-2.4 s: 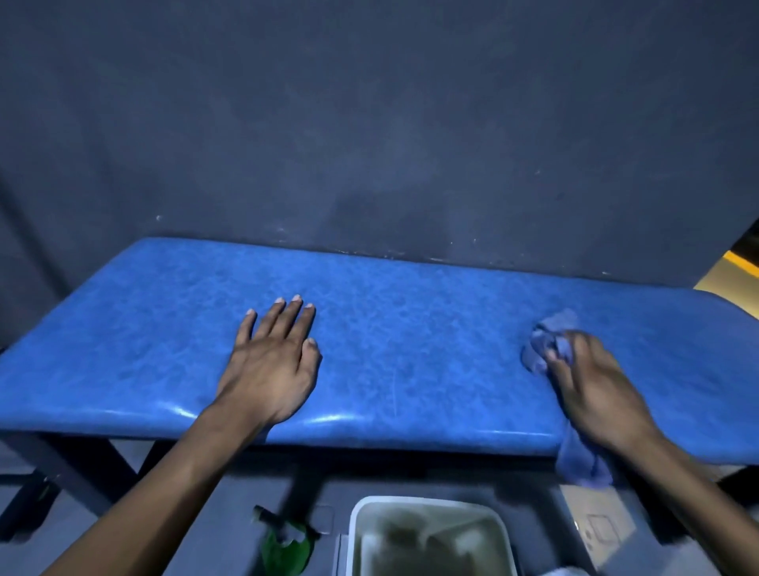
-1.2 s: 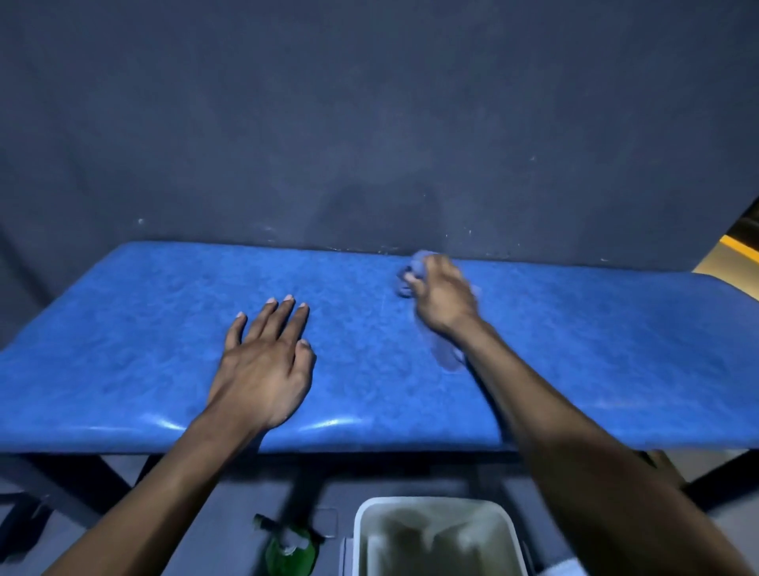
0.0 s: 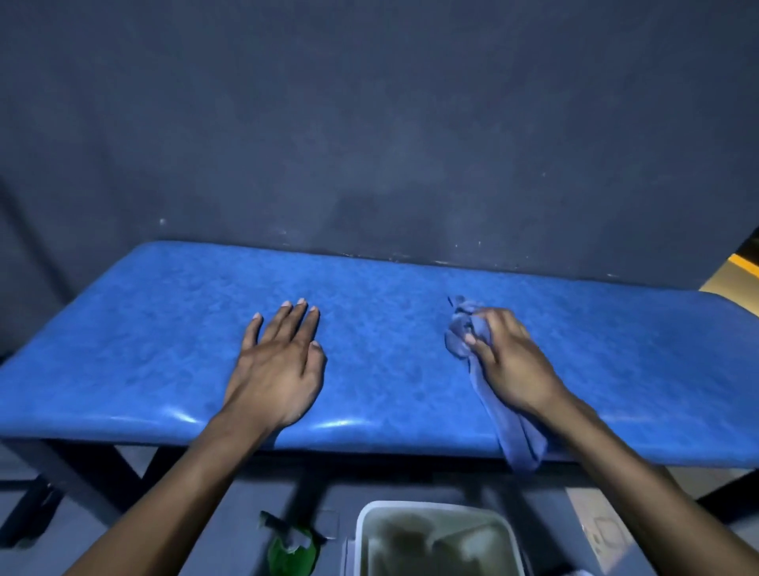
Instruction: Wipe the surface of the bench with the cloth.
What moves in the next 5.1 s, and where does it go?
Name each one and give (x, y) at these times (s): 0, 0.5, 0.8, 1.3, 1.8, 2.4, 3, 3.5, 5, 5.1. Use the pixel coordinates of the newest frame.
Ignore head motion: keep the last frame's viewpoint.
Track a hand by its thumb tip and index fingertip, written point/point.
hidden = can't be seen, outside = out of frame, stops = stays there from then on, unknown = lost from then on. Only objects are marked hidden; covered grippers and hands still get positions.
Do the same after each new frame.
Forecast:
blue-purple cloth: (486, 368) (379, 349) (397, 347) (407, 393) (431, 354) (433, 346) (408, 374) (450, 329) (414, 327) (423, 323)
left hand: (312, 343)/(312, 307) (325, 334)/(309, 283) (430, 344)/(398, 296) (420, 391)/(415, 358) (460, 356)/(449, 335) (440, 365)/(455, 346) (419, 395)/(433, 372) (461, 342)/(464, 322) (410, 323)/(408, 289) (430, 308)/(420, 283)
right hand: (465, 334)/(464, 323) (424, 313)/(431, 292) (498, 354)/(502, 326) (512, 353)/(506, 325) (517, 353)/(504, 325) (517, 355)/(504, 323) (519, 355)/(506, 323) (519, 354)/(511, 322) stops

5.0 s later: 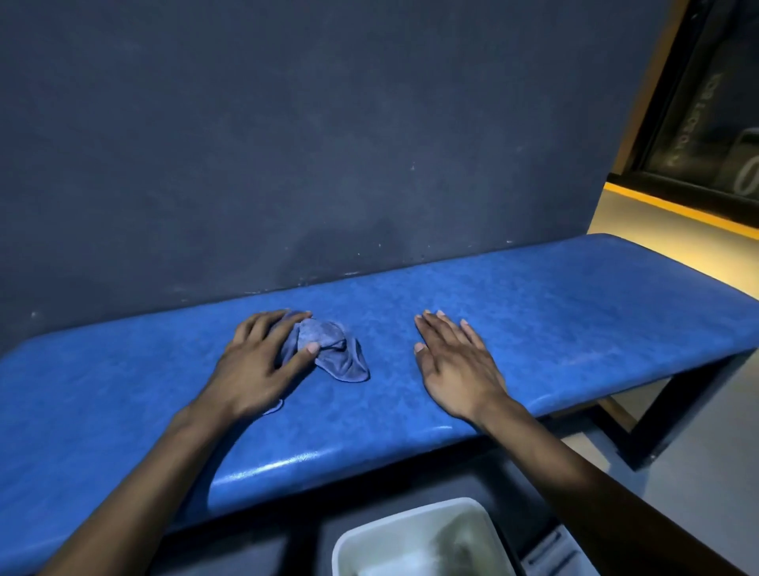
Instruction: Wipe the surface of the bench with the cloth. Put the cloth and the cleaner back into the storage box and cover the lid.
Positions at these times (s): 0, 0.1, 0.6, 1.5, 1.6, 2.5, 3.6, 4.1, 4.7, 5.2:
blue-purple cloth: (323, 347) (336, 339) (319, 397) (275, 333) (312, 307) (394, 558) outside stops
white box lid with grey handle: (555, 556) (555, 556) (555, 556) (555, 556) (555, 556) (555, 556) (555, 556) (555, 556) (555, 556) outside
left hand: (312, 345)/(307, 311) (333, 324)/(324, 301) (307, 396)/(315, 377) (286, 322)/(257, 331) (319, 295)/(289, 309) (400, 570)/(393, 544) outside/(215, 555) outside/(281, 549) outside/(325, 543) outside/(335, 558)
right hand: (423, 344)/(421, 312) (423, 343)/(421, 312) (429, 344)/(425, 314) (428, 342)/(426, 313) (429, 343)/(425, 312) (428, 406)/(420, 385) outside unknown

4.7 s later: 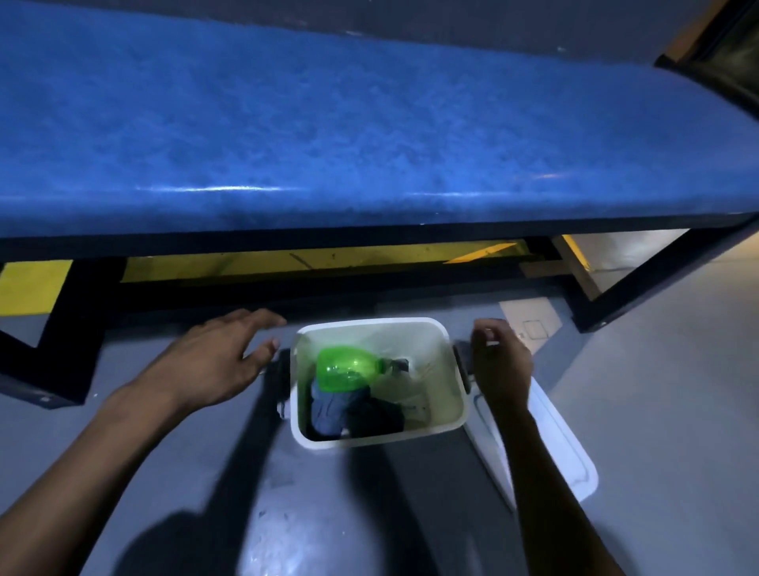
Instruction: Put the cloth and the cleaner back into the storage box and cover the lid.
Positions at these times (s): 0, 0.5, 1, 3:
white box lid with grey handle: (540, 442) (523, 448) (550, 411) (381, 380)
left hand: (279, 339)/(287, 316) (288, 351)/(296, 328) (258, 348)/(262, 329) (304, 382)/(295, 377)
right hand: (486, 340)/(483, 336) (513, 436)/(527, 441) (550, 393)/(563, 389) (467, 365)/(464, 365)

